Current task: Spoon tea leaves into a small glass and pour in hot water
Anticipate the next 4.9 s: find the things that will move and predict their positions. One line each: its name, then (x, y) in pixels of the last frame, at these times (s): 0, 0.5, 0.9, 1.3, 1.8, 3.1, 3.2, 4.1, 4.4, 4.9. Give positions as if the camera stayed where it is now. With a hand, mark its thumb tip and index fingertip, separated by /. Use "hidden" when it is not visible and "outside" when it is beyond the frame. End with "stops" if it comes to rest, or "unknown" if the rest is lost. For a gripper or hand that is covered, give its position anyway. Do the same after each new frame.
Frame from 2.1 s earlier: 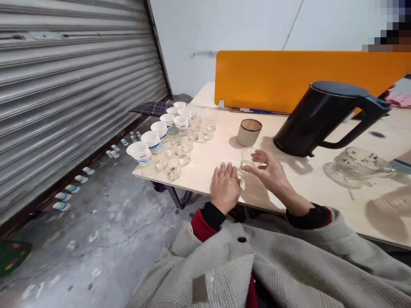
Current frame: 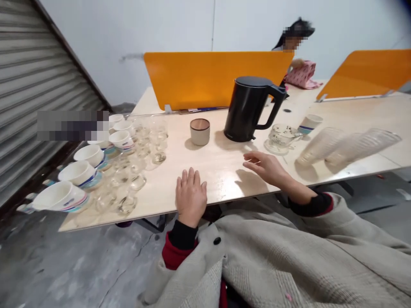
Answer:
clear plastic cup: hidden (327, 139) (325, 141) (333, 134) (248, 147) (207, 160) stops
beige ceramic tea canister: (200, 134) (200, 134) (200, 134) (200, 134) (200, 134) (200, 134) (200, 134) (201, 135) (219, 136) (235, 178)
round wooden lid: (200, 124) (200, 124) (200, 124) (200, 124) (200, 124) (200, 124) (200, 124) (201, 125) (219, 127) (238, 168)
left hand: (203, 183)/(197, 172) (202, 181)/(197, 172) (203, 181)/(197, 172) (203, 181)/(197, 171) (204, 183)/(197, 172) (205, 183)/(199, 172) (205, 183)/(200, 172) (206, 183)/(199, 172) (206, 183)/(198, 172) (216, 189)/(202, 168)
right hand: (243, 162)/(242, 159) (341, 140)/(340, 134) (333, 142)/(325, 141) (342, 132)/(338, 134) (253, 152)/(252, 156) (199, 131)/(203, 115) (195, 132)/(201, 115) (196, 133)/(202, 115) (214, 135)/(220, 116) (230, 181)/(234, 151)

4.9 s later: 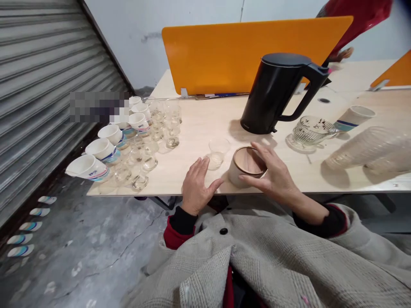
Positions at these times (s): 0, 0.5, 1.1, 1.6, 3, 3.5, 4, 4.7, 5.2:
beige ceramic tea canister: (244, 171) (221, 176) (218, 174) (217, 173) (222, 178) (224, 181) stops
round wooden lid: (249, 161) (224, 169) (265, 152) (276, 158) (272, 158) stops
left hand: (222, 180)/(211, 157) (232, 190)/(213, 158) (226, 188)/(208, 159) (223, 185)/(208, 159) (230, 193)/(210, 161) (231, 194)/(213, 163) (232, 196)/(214, 163) stops
right hand: (238, 174)/(248, 142) (215, 184)/(225, 147) (256, 161)/(263, 140) (276, 155)/(293, 141) unknown

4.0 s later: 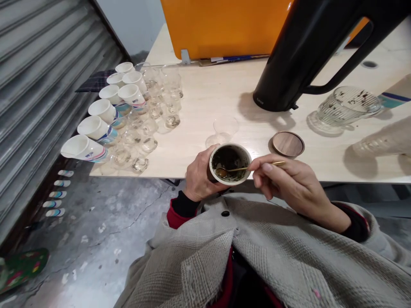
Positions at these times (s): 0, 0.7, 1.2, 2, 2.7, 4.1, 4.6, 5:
beige ceramic tea canister: (229, 167) (230, 169) (231, 169) (224, 159) stops
long golden spoon: (247, 168) (248, 174) (248, 171) (249, 151) (255, 125) (278, 108) (348, 117) hidden
left hand: (236, 183)/(218, 147) (235, 185)/(219, 148) (236, 185)/(219, 148) (236, 177)/(210, 144) (235, 176)/(211, 143) (233, 174)/(210, 143) (230, 172)/(208, 143) (233, 174)/(209, 143)
right hand: (259, 164)/(250, 172) (254, 177)/(243, 179) (257, 168)/(248, 176) (269, 145)/(264, 147) (269, 122)/(260, 126) (311, 104)/(296, 108) (383, 97)/(370, 101) (341, 127)/(359, 111)

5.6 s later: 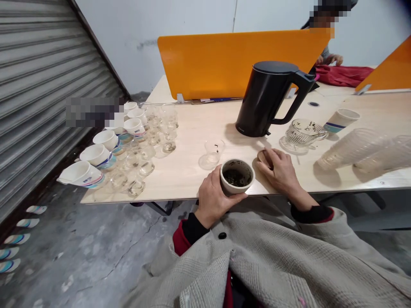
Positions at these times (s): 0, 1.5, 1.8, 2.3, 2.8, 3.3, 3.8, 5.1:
beige ceramic tea canister: (236, 179) (250, 144) (226, 124) (214, 128) stops
round wooden lid: (265, 159) (258, 136) (228, 115) (214, 118) stops
left hand: (248, 195)/(223, 164) (211, 168)/(199, 153) (217, 165)/(203, 145) (219, 170)/(208, 148) (218, 171)/(209, 150) stops
right hand: (258, 162)/(262, 147) (246, 145)/(248, 120) (221, 124)/(225, 105) (208, 128)/(209, 113) (217, 118)/(217, 106) (236, 144)/(229, 144) (236, 131)/(231, 134) (224, 149)/(220, 140)

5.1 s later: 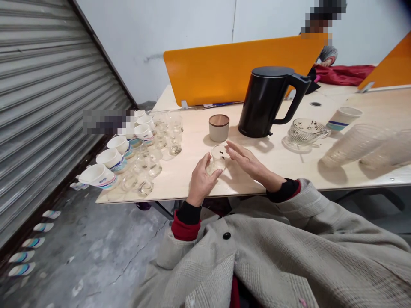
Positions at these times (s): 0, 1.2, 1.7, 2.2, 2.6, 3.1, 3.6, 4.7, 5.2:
black electric kettle: (263, 102) (264, 102) (265, 107) (267, 112) (284, 121) (281, 144) (274, 154) (271, 143) (270, 142)
left hand: (221, 169)/(211, 152) (211, 164)/(204, 153) (211, 164)/(205, 153) (211, 164)/(206, 153) (211, 164)/(207, 153) stops
right hand: (228, 149)/(223, 141) (289, 97)/(289, 95) unknown

